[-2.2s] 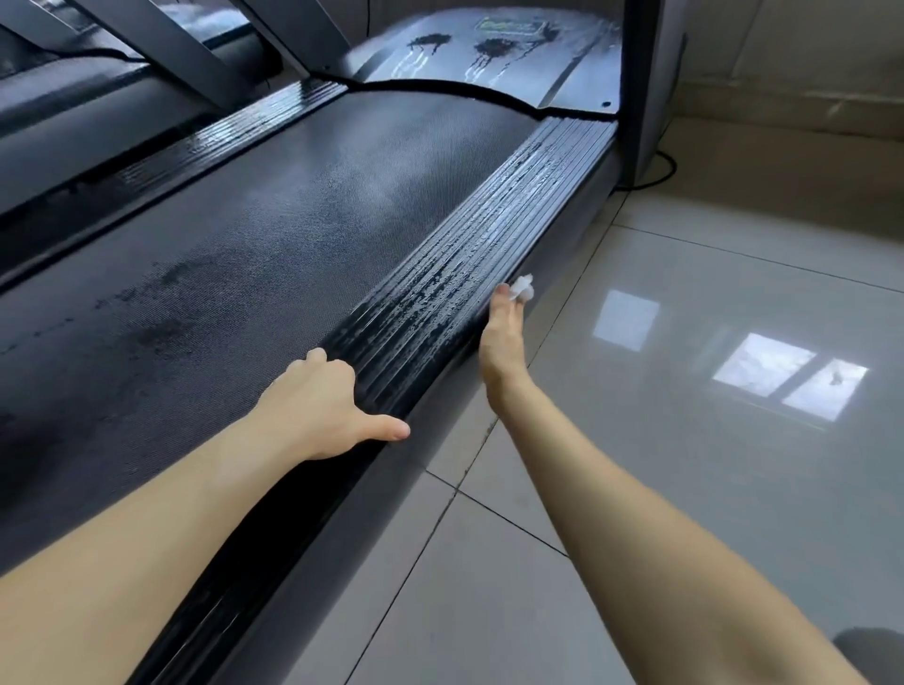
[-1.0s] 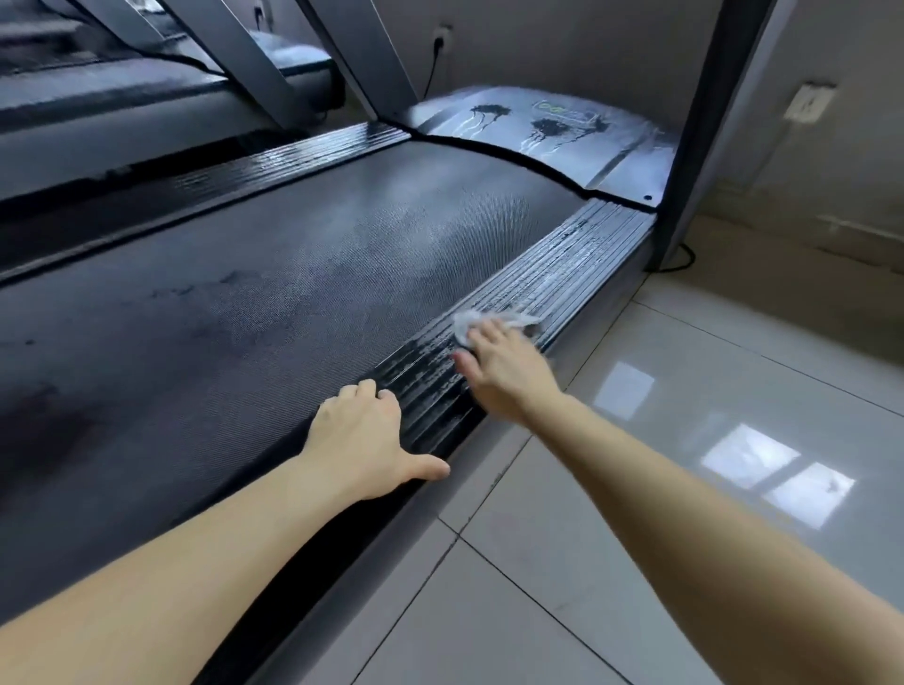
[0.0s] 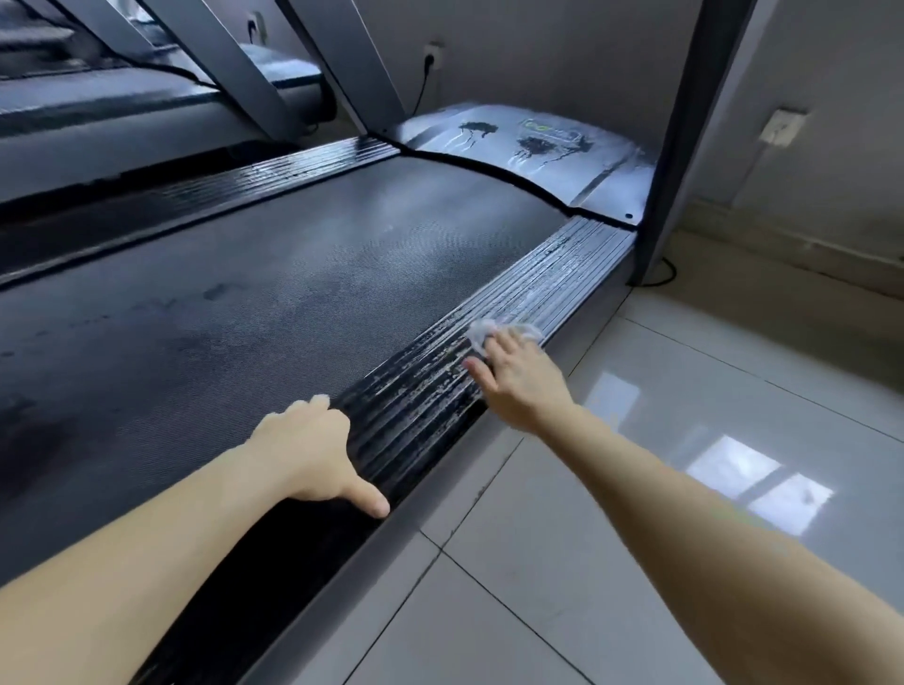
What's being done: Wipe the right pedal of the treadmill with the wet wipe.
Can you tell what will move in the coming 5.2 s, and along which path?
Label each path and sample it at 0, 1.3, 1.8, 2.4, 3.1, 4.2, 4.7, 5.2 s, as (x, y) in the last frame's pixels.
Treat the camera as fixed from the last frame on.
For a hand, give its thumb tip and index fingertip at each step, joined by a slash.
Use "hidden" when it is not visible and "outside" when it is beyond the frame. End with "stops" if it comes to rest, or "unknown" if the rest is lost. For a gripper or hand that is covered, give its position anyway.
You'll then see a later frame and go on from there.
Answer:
white wet wipe: (497, 333) (540, 324) (567, 277) (528, 278) (555, 358) (571, 372) (584, 346) (600, 323)
left hand: (395, 510)/(337, 442) (511, 405)/(452, 356) (513, 405)/(454, 342) (511, 405)/(451, 346) (525, 386)/(477, 337) (531, 386)/(470, 339) (526, 388)/(476, 336) (524, 390)/(477, 337)
right hand: (470, 356)/(489, 340) (520, 351)/(524, 330) (534, 299)/(546, 283) (504, 299)/(514, 300) (516, 364)/(560, 348) (571, 346)/(560, 368) (598, 336)/(563, 337) (602, 309)/(596, 318)

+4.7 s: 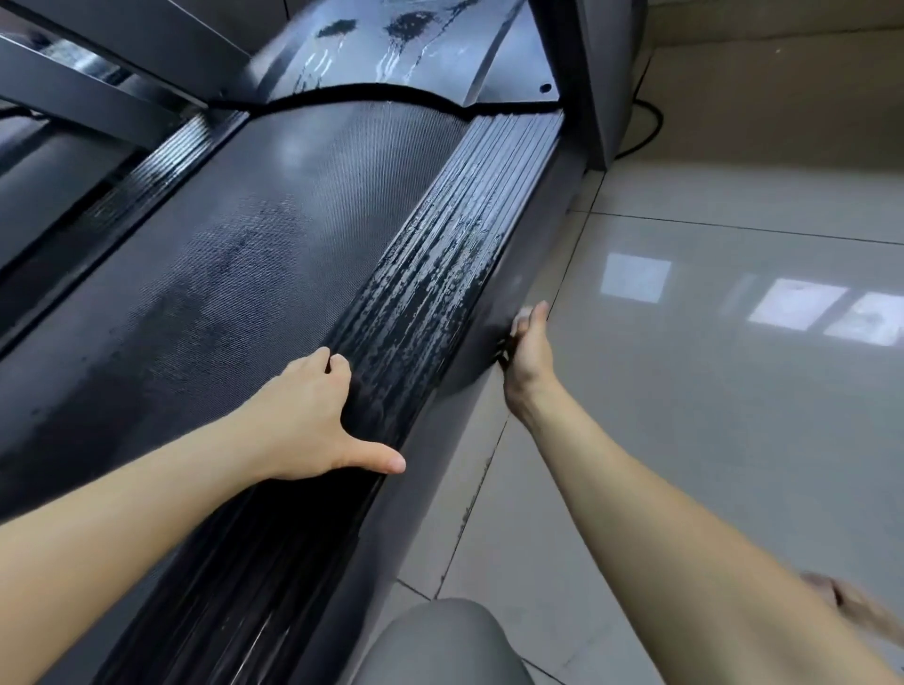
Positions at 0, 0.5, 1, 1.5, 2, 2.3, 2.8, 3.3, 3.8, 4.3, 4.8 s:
white wet wipe: (521, 319) (525, 289) (536, 261) (506, 348) (516, 286) (563, 179) (557, 180) (490, 215) (419, 280) (415, 202) (502, 138)
left hand: (409, 468)/(342, 395) (408, 471)/(342, 398) (461, 395)/(374, 331) (462, 374)/(385, 330) (453, 382)/(390, 337) (474, 374)/(388, 342) (482, 364)/(375, 311) (478, 366)/(370, 294) (478, 347)/(393, 334) (467, 334)/(390, 330) (470, 336)/(385, 334)
right hand: (535, 300)/(492, 316) (515, 276)/(524, 278) (514, 246)/(529, 255) (513, 312)/(508, 329) (482, 308)/(510, 273) (539, 189)/(560, 167) (521, 195)/(555, 185) (472, 265)/(481, 227) (434, 330)/(423, 308) (400, 235)/(418, 242) (483, 168)/(507, 169)

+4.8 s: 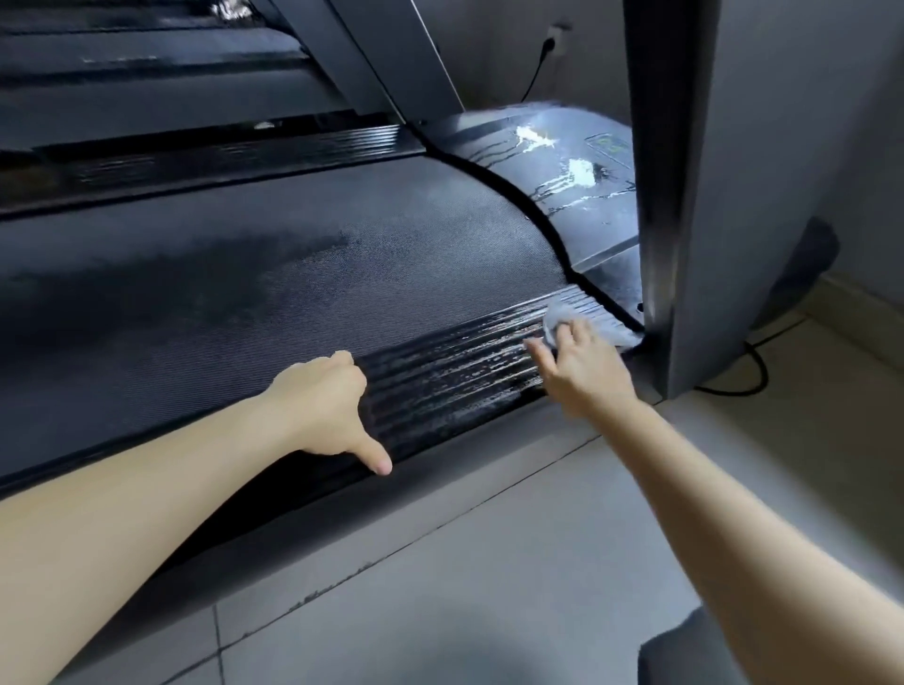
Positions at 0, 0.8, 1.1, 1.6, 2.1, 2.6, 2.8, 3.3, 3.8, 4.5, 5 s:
white wet wipe: (573, 322) (550, 406) (548, 415) (473, 481) (589, 415) (624, 384) (587, 395) (642, 395) (590, 358) (581, 298) (628, 377)
left hand: (398, 472)/(351, 406) (400, 469)/(356, 400) (402, 469)/(357, 398) (464, 475)/(417, 394) (462, 446)/(444, 378) (459, 443)/(444, 375) (465, 444)/(438, 384) (483, 436)/(446, 396) (475, 443)/(443, 392) (480, 448)/(446, 399) (500, 445)/(454, 399)
right hand: (535, 336)/(565, 343) (483, 393)/(561, 397) (493, 395)/(556, 407) (503, 439)/(464, 457) (617, 396)/(592, 401) (604, 367)/(614, 369) (538, 382)/(592, 384) (635, 380)/(618, 381) (537, 382)/(581, 356) (546, 313)/(564, 316) (616, 382)/(599, 386)

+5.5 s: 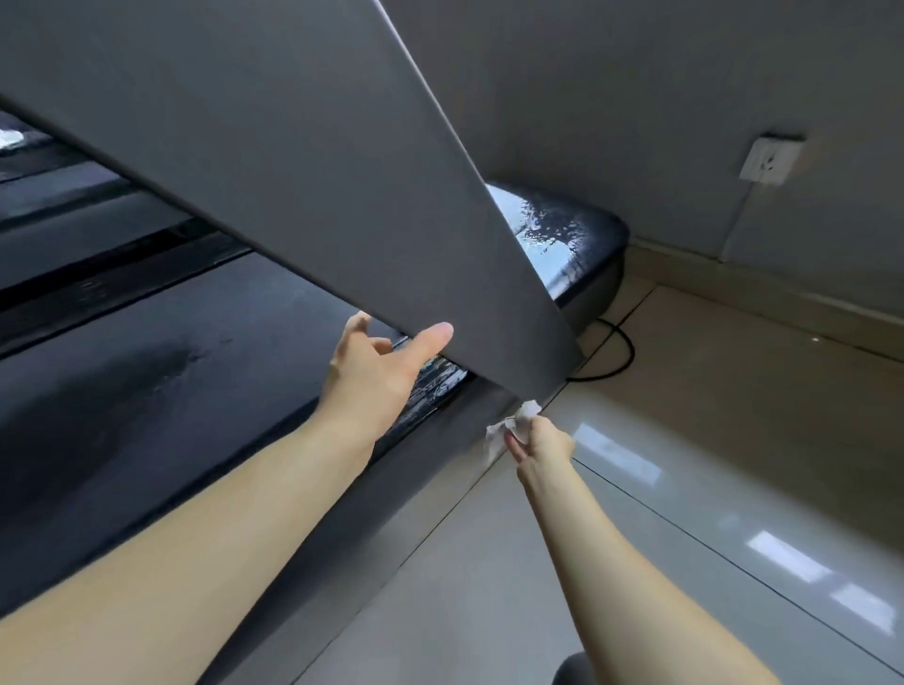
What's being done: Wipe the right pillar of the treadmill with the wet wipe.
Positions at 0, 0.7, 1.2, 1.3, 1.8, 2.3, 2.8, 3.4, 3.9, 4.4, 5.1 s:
white wet wipe: (516, 424) (527, 378) (553, 388) (557, 390) (560, 365) (547, 343) (573, 349) (575, 355) (542, 315) (555, 311) (517, 322)
left hand: (439, 316)/(379, 308) (469, 324)/(467, 327) (470, 322)/(451, 328) (470, 324)/(445, 330) (459, 325)/(444, 344) (453, 331)/(440, 338) (468, 326)/(447, 344) (467, 321)/(441, 345) (468, 327)/(442, 342) (471, 311)/(457, 367) (428, 317)/(439, 358)
right hand: (522, 425)/(526, 423) (531, 384)/(530, 371) (546, 393)/(550, 384) (554, 395)/(561, 391) (555, 379)/(560, 368) (550, 354)/(536, 349) (569, 360)/(570, 347) (578, 365)/(578, 350) (551, 312)/(551, 308) (557, 319)/(554, 311) (525, 334)/(514, 321)

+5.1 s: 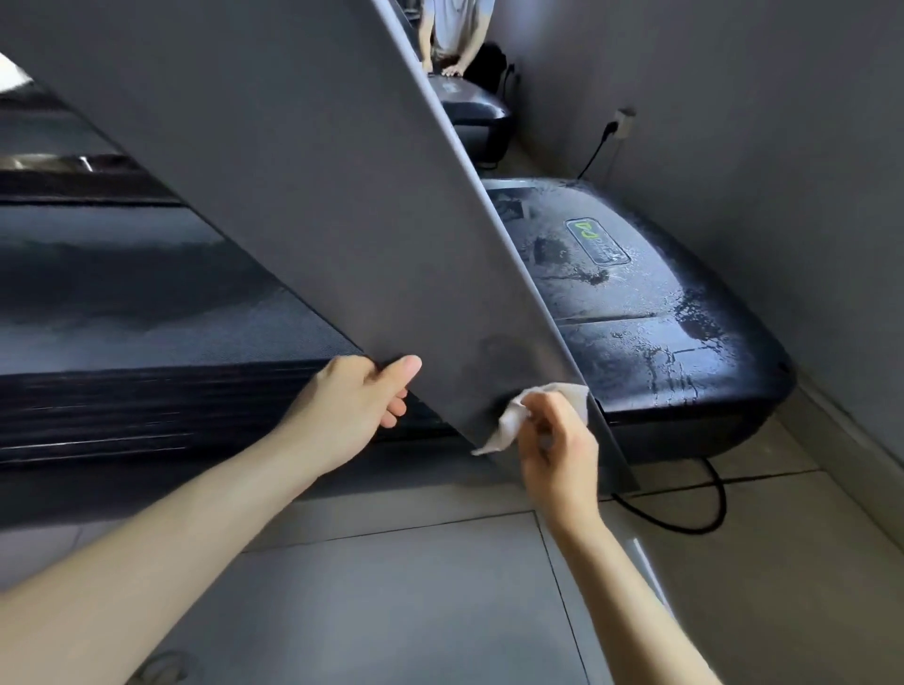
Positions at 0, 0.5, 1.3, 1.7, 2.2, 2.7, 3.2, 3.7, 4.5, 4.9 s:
white wet wipe: (525, 411) (433, 386) (385, 423) (459, 368) (458, 295) (479, 307) (488, 361) (350, 274) (440, 400) (253, 298)
left hand: (411, 355)/(405, 398) (411, 351)/(380, 410) (380, 327)/(363, 371) (365, 312)/(343, 363) (360, 309)/(338, 370) (332, 257)/(304, 333) (326, 256)/(304, 325) (280, 234)/(263, 294) (251, 220)/(237, 268) (206, 181)/(194, 226)
right hand: (529, 427)/(519, 408) (430, 402)/(437, 385) (416, 415)/(404, 407) (470, 328)/(491, 330) (484, 253)/(485, 268) (502, 272)/(501, 283) (494, 322)/(501, 344) (387, 238)/(389, 245) (437, 386)/(438, 384) (282, 268)/(274, 259)

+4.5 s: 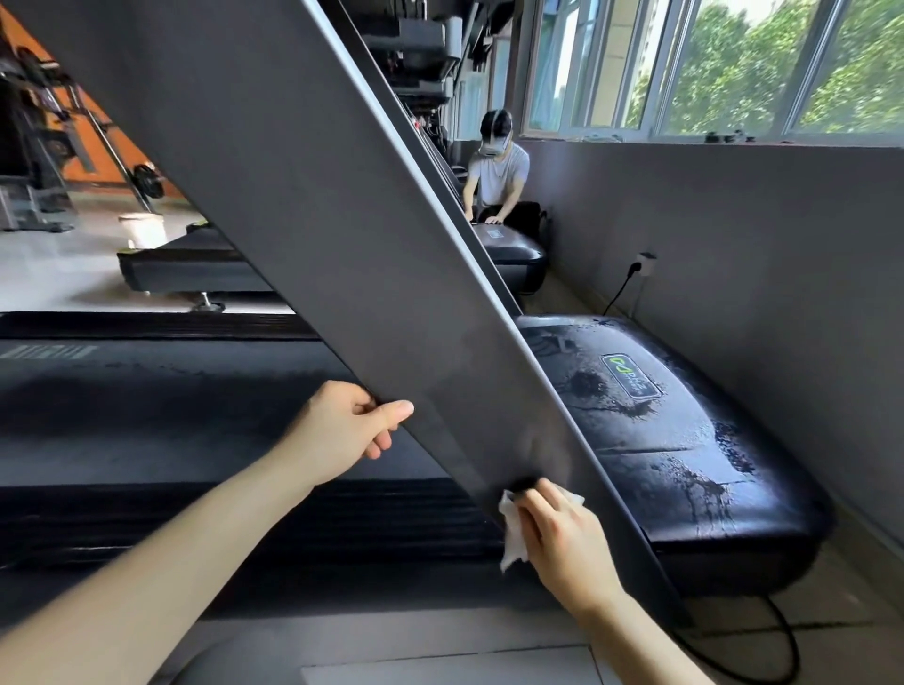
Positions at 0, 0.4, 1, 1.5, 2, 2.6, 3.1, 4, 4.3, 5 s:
white wet wipe: (516, 524) (402, 449) (416, 265) (384, 272) (443, 409) (441, 444) (320, 374) (293, 254) outside outside
left hand: (407, 401)/(392, 428) (390, 383)/(377, 406) (342, 322)/(324, 367) (341, 327)/(321, 357) (330, 325)/(314, 352) (286, 296)/(279, 314) (196, 257)/(197, 268) (174, 166)/(186, 201) (178, 163)/(176, 190) (178, 164)/(156, 178)
right hand: (513, 513)/(513, 510) (422, 430)/(416, 424) (436, 244)/(435, 237) (388, 249)/(396, 238) (444, 373)/(451, 386) (449, 462)/(439, 439) (329, 350)/(336, 354) (287, 209)/(306, 233) outside outside

